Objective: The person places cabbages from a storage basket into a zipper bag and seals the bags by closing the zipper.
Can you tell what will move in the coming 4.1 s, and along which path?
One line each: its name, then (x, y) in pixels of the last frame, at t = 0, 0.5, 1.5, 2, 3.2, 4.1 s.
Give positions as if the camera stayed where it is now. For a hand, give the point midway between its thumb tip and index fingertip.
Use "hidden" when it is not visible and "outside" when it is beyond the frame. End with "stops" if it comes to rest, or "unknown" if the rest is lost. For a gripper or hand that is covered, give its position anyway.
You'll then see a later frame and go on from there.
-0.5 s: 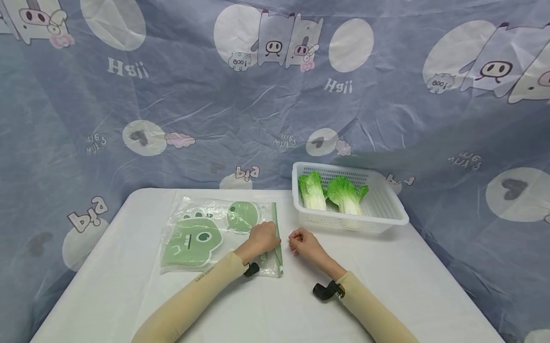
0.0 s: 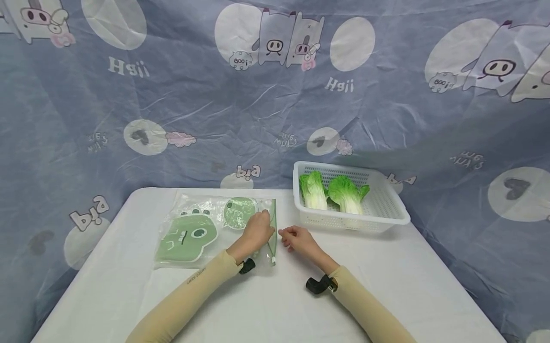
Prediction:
clear zipper bag with green dinosaur print: (219, 232) (210, 227) stops
left hand: (275, 226) (260, 206) (243, 194) (253, 202) (259, 209) (260, 209)
right hand: (287, 234) (277, 223) (275, 230) (288, 215) (319, 195) (323, 191)

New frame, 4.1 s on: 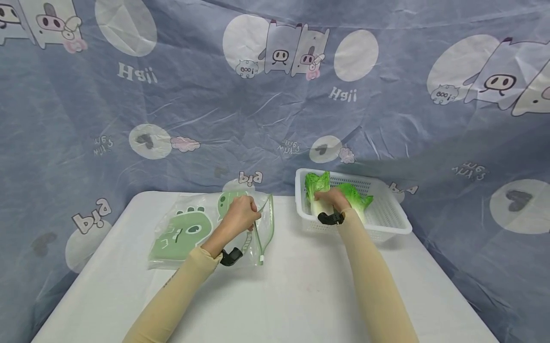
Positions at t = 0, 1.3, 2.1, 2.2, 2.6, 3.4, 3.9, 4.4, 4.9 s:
clear zipper bag with green dinosaur print: (211, 229) (212, 227) (210, 225) (210, 224) (209, 223) (212, 227) (216, 229) (218, 229) (231, 227)
napa cabbage: (317, 191) (318, 185) (279, 207) (278, 209) (271, 218) (267, 230) (268, 228) stops
left hand: (263, 215) (263, 212) (263, 205) (263, 204) (264, 201) (271, 204) (266, 200) (263, 199) (257, 198)
right hand: (325, 198) (322, 188) (281, 213) (280, 214) (271, 226) (269, 238) (286, 219) (286, 211) (291, 210)

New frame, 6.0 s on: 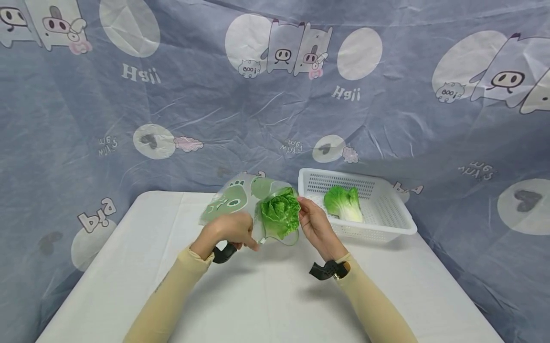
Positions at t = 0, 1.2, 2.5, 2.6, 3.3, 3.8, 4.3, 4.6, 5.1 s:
clear zipper bag with green dinosaur print: (249, 207) (261, 208) (263, 193) (263, 193) (258, 199) stops
napa cabbage: (278, 213) (281, 204) (273, 182) (272, 181) (267, 182) (267, 182) (269, 175) (264, 185) (259, 214)
left hand: (256, 248) (263, 223) (243, 172) (241, 170) (229, 163) (227, 161) (222, 159) stops
right hand: (306, 198) (310, 201) (315, 191) (316, 190) (319, 190) (319, 190) (324, 179) (318, 175) (318, 174)

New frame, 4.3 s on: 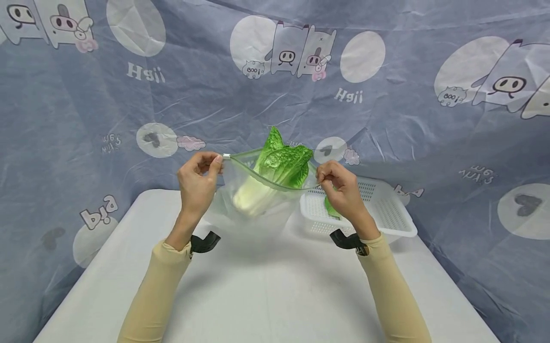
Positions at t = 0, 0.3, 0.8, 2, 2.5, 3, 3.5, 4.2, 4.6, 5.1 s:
clear zipper bag with green dinosaur print: (260, 198) (260, 196) (260, 196) (239, 209) (250, 221) (257, 232) (259, 244) (256, 243) (255, 231) (256, 222)
napa cabbage: (272, 174) (267, 184) (262, 214) (226, 218) (235, 232) (250, 241) (252, 253) (249, 252) (240, 241) (240, 231)
napa cabbage: (337, 207) (337, 207) (337, 207) (337, 207) (337, 207) (337, 207) (337, 207) (348, 199) (355, 193) (358, 177)
left hand: (227, 159) (228, 158) (225, 157) (224, 194) (281, 209) (294, 221) (301, 235) (299, 232) (287, 210) (277, 196)
right hand: (327, 180) (321, 175) (321, 175) (284, 171) (302, 188) (334, 190) (355, 202) (355, 208) (357, 203) (362, 185)

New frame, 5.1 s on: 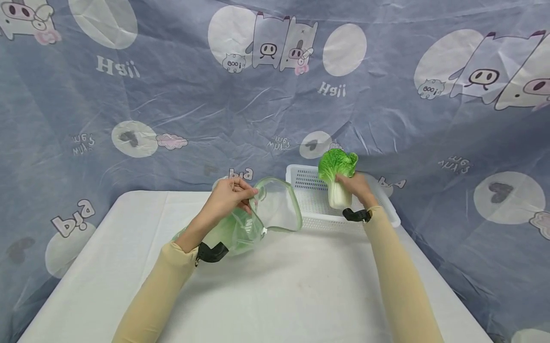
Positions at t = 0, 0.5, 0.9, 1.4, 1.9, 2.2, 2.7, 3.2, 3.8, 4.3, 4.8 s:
napa cabbage: (225, 232) (224, 230) (223, 229) (216, 231) (215, 237) (214, 239) (212, 240) (213, 241) (213, 244) (216, 243) (217, 236)
napa cabbage: (338, 176) (337, 155) (313, 156) (266, 185) (258, 204) (255, 210) (256, 215) (255, 220) (247, 218) (252, 211) (257, 203)
left hand: (262, 194) (259, 190) (255, 187) (246, 181) (245, 179) (244, 179) (245, 178) (247, 180) (239, 177) (225, 228) (231, 204)
right hand: (347, 179) (346, 159) (320, 157) (277, 192) (274, 204) (282, 193) (288, 194) (283, 200) (284, 192) (288, 185) (294, 181)

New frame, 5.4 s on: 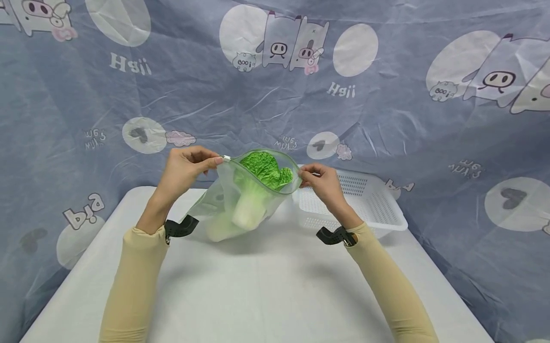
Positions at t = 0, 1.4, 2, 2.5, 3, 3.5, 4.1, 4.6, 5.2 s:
clear zipper bag with green dinosaur print: (245, 195) (231, 188) (232, 191) (237, 193) (238, 193) (223, 178) (229, 192) (245, 208) (245, 219)
napa cabbage: (228, 223) (225, 223) (234, 226) (242, 230) (242, 229) (226, 214) (209, 217) (219, 222) (224, 227)
napa cabbage: (259, 187) (237, 175) (239, 178) (243, 180) (245, 179) (232, 169) (245, 188) (262, 206) (261, 218)
left hand: (225, 159) (194, 134) (191, 135) (193, 138) (191, 134) (179, 124) (217, 151) (254, 171) (268, 184)
right hand: (305, 172) (290, 166) (288, 157) (290, 157) (296, 161) (286, 159) (294, 172) (296, 181) (270, 188)

